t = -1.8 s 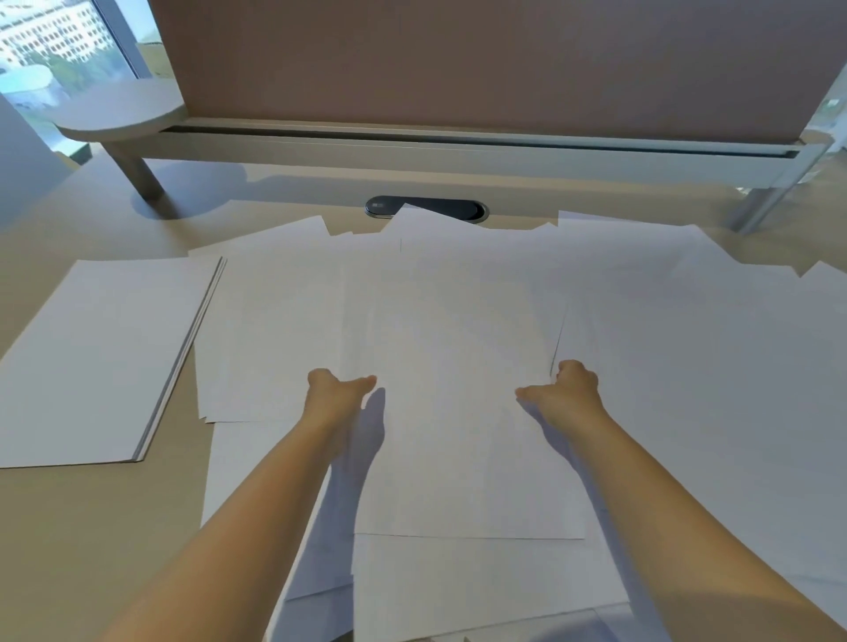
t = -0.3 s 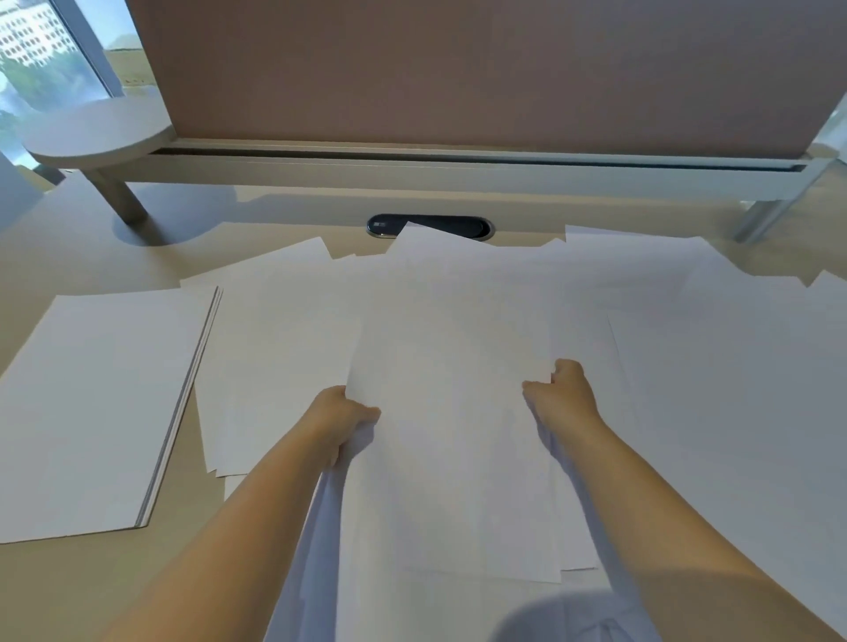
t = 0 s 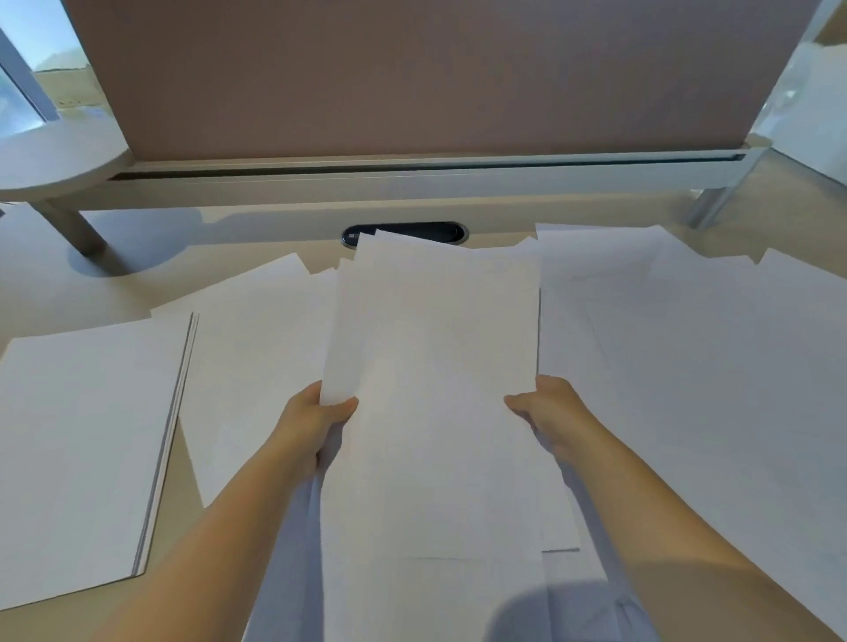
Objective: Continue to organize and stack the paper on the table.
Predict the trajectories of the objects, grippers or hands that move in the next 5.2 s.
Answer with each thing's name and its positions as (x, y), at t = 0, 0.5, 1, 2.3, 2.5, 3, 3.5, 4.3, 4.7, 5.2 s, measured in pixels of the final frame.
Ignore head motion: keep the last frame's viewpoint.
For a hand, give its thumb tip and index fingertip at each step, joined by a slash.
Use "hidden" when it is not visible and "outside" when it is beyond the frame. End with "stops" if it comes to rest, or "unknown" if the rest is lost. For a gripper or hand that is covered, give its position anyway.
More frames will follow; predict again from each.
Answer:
bunch of white paper sheets: (434, 417) (605, 388) (628, 424) (651, 439) (634, 433) (609, 414) (564, 425) (684, 433) (666, 417) (677, 419)
left hand: (353, 403)/(356, 398) (508, 382)/(503, 390) (538, 394)/(486, 360) (551, 411)/(551, 418) (558, 419)/(542, 413) (523, 395)/(516, 374) (498, 415)/(490, 419) (560, 398)/(507, 384) (585, 389)/(546, 409) (620, 396)/(601, 387)
right hand: (503, 402)/(507, 390) (682, 378)/(676, 362) (723, 396)/(765, 369) (753, 401)/(780, 417) (730, 407)/(733, 418) (669, 412)/(705, 410) (634, 400)/(627, 404) (773, 417)/(758, 395) (755, 407)/(734, 393) (758, 413)/(746, 402)

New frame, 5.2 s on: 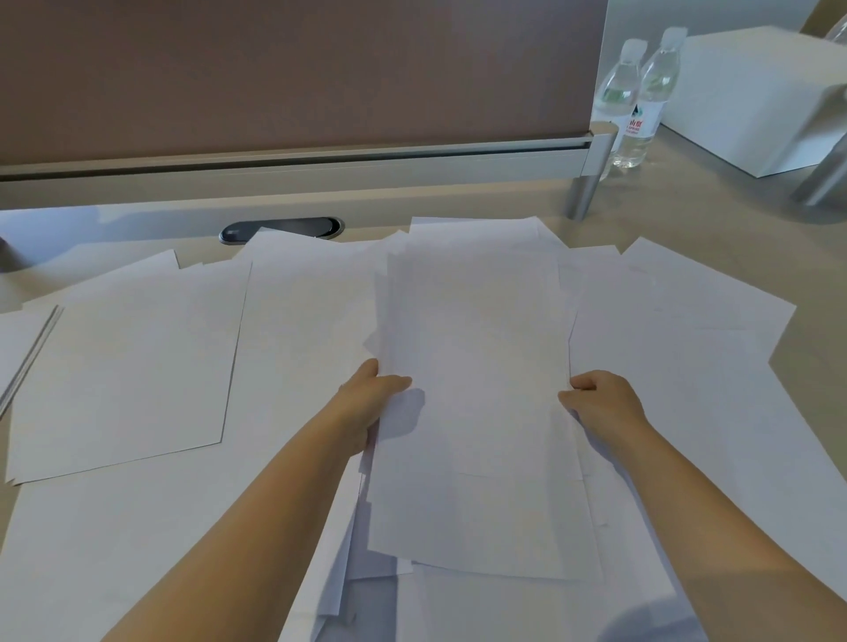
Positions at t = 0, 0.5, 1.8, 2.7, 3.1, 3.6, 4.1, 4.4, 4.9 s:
bunch of white paper sheets: (479, 404) (470, 402) (494, 420) (439, 94) (410, 235) (399, 234) (409, 235) (391, 246) (385, 250)
left hand: (408, 380)/(405, 373) (363, 338)/(378, 351) (421, 411)/(422, 413) (302, 214)/(310, 192) (304, 246)/(300, 211) (260, 180)/(252, 122) (330, 277)/(327, 238) (291, 238)/(290, 196) (298, 256)/(297, 218)
right hand: (560, 397)/(564, 388) (547, 390)/(579, 388) (553, 400)/(554, 396) (514, 195)/(524, 155) (489, 245)/(492, 206) (480, 193)/(484, 140) (467, 267)/(468, 239) (467, 232)/(468, 206) (454, 220)/(474, 183)

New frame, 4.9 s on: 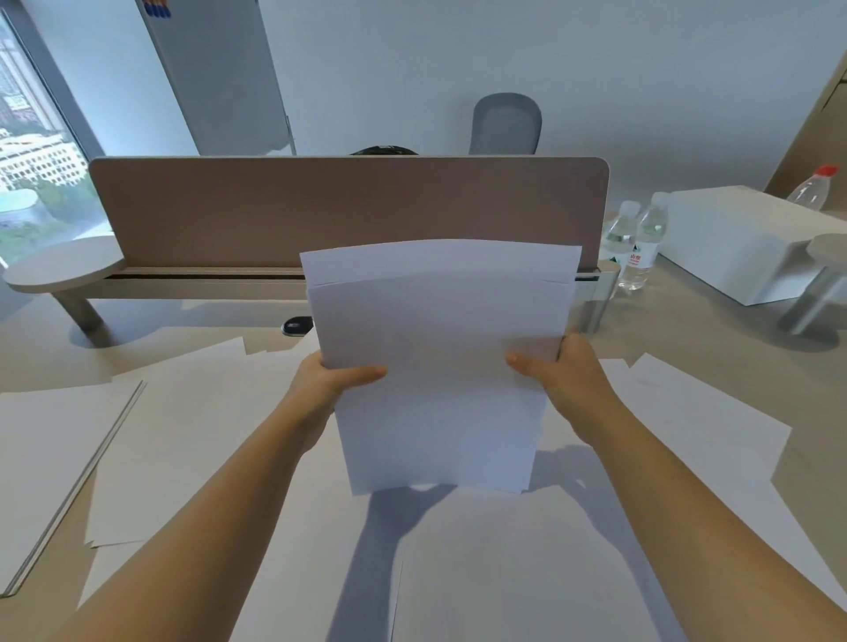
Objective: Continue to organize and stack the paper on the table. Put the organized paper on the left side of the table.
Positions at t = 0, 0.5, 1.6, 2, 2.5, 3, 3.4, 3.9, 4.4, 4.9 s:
bunch of white paper sheets: (441, 364) (435, 375) (456, 369) (358, 376) (96, 454) (39, 495) outside stops
bunch of white paper sheets: hidden hidden hidden hidden hidden hidden (200, 475) (256, 482) (270, 494) (286, 514)
left hand: (386, 373)/(385, 342) (378, 370)/(378, 345) (402, 446)/(393, 425) (280, 423)/(281, 412) outside outside (57, 471)/(61, 452) (175, 475)/(145, 446) (194, 471)/(170, 447) (205, 494)/(205, 495)
right hand: (500, 351)/(513, 322) (521, 295)/(510, 244) (484, 441)/(494, 420) (412, 391)/(404, 381) (153, 450)/(128, 444) (95, 487)/(109, 484) (227, 437)/(248, 415) (346, 450)/(386, 418) (365, 452)/(399, 440) (327, 474)/(364, 459)

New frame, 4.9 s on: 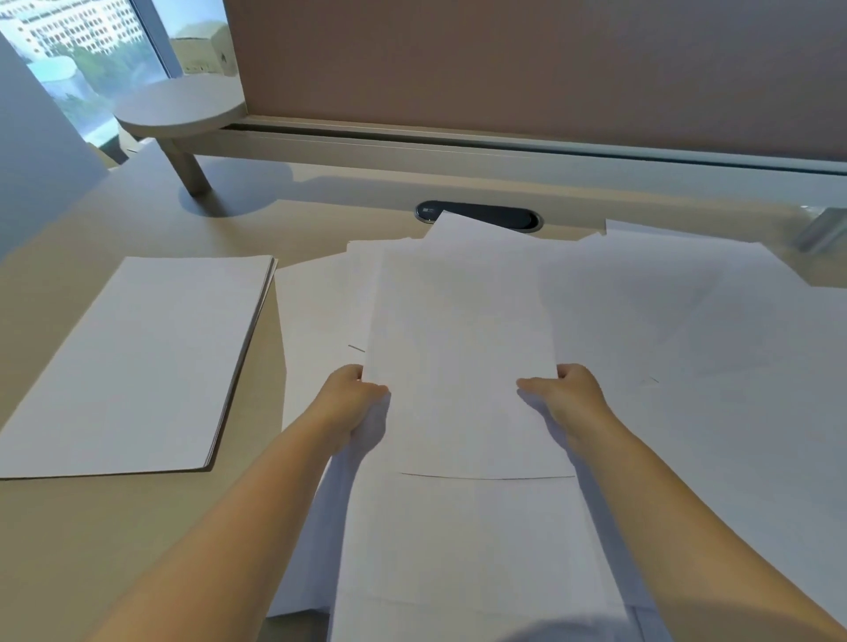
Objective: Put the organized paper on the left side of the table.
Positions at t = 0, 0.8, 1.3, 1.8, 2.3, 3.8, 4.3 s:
bunch of white paper sheets: (461, 424) (464, 418) (477, 409) (465, 398) (444, 413) (419, 393) (446, 393)
left hand: (376, 392)/(381, 393) (378, 370)/(379, 369) (393, 366)/(393, 370) (372, 343)/(368, 356) (369, 369)/(360, 361) (331, 344)/(323, 368) (373, 361)/(374, 351)
right hand: (511, 387)/(538, 374) (592, 383)/(628, 381) (588, 374)/(593, 380) (580, 380)/(596, 381) (513, 395)/(517, 389) (553, 351)/(570, 363) (513, 357)/(512, 359)

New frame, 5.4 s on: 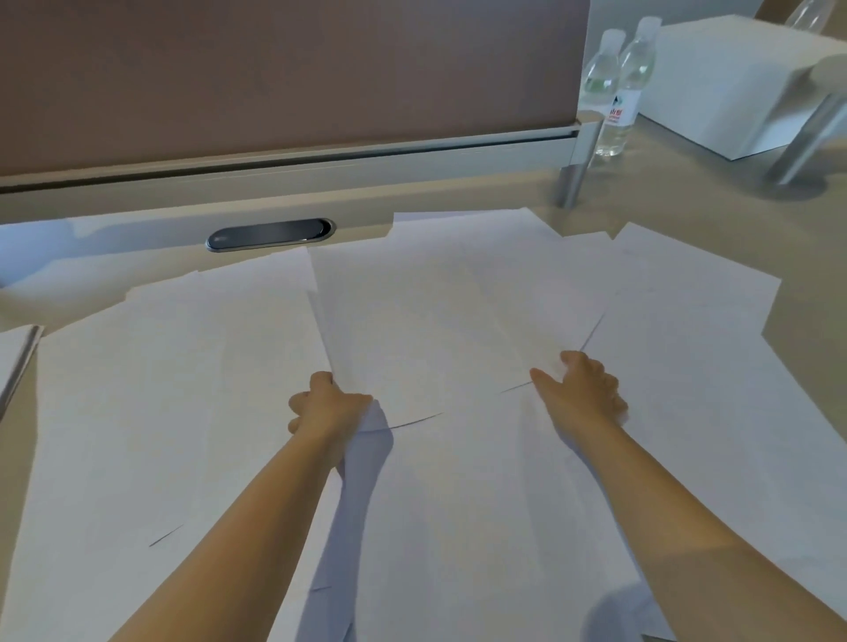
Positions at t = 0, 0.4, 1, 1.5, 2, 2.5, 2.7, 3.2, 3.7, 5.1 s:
bunch of white paper sheets: (443, 417) (453, 411) (443, 401) (419, 407) (303, 285) (140, 106) (185, 209) (219, 209) (198, 287) (269, 275)
left hand: (361, 397)/(337, 386) (380, 405)/(359, 391) (345, 383)/(329, 382) (337, 394)/(336, 397) (187, 275)/(188, 242) (3, 152)/outside (47, 184)/outside (154, 259)/(126, 227) (105, 224)/(57, 186) (222, 369)/(227, 332)
right hand: (534, 366)/(565, 349) (559, 362)/(563, 378) (542, 356)/(554, 373) (484, 379)/(483, 381) (391, 262)/(386, 239) (284, 111)/(296, 76) (288, 152)/(304, 109) (301, 221)/(308, 196) (278, 198)/(280, 157) (338, 320)/(339, 300)

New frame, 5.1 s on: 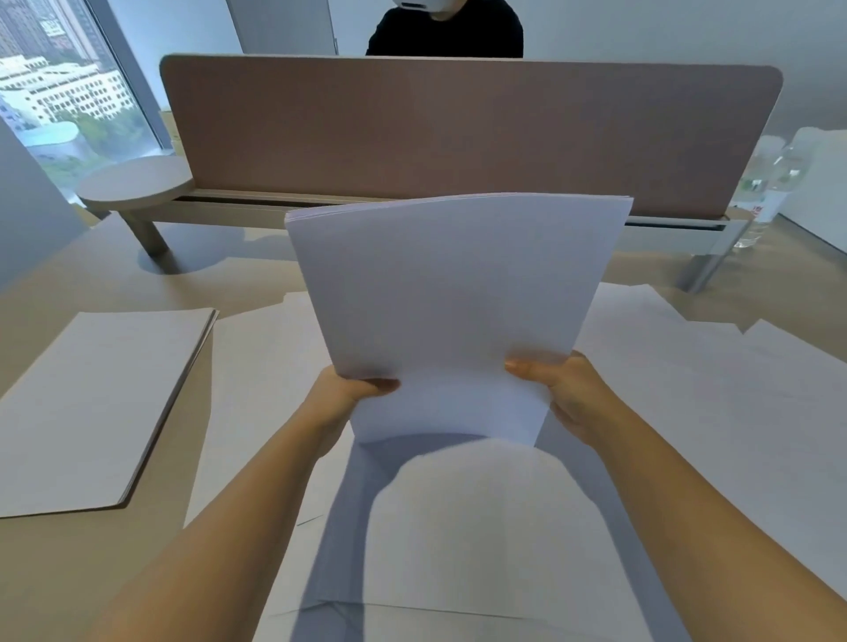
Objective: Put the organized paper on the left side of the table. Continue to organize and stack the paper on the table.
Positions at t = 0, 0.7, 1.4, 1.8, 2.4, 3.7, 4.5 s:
bunch of white paper sheets: (453, 318) (174, 360) (90, 401) stops
loose white paper sheets: hidden hidden (323, 409) (323, 409) (401, 433) (389, 421) (445, 422)
left hand: (401, 389)/(398, 356) (83, 372)/(93, 364) (34, 395)/(41, 376) (239, 393)/(236, 377) (339, 422)/(316, 385) (310, 371)/(315, 390) (369, 390)/(348, 378)
right hand: (499, 366)/(502, 349) (265, 360)/(250, 352) (203, 374)/(192, 375) (384, 381)/(395, 369) (460, 428)/(501, 393) (437, 419)/(450, 440) (528, 410)/(559, 400)

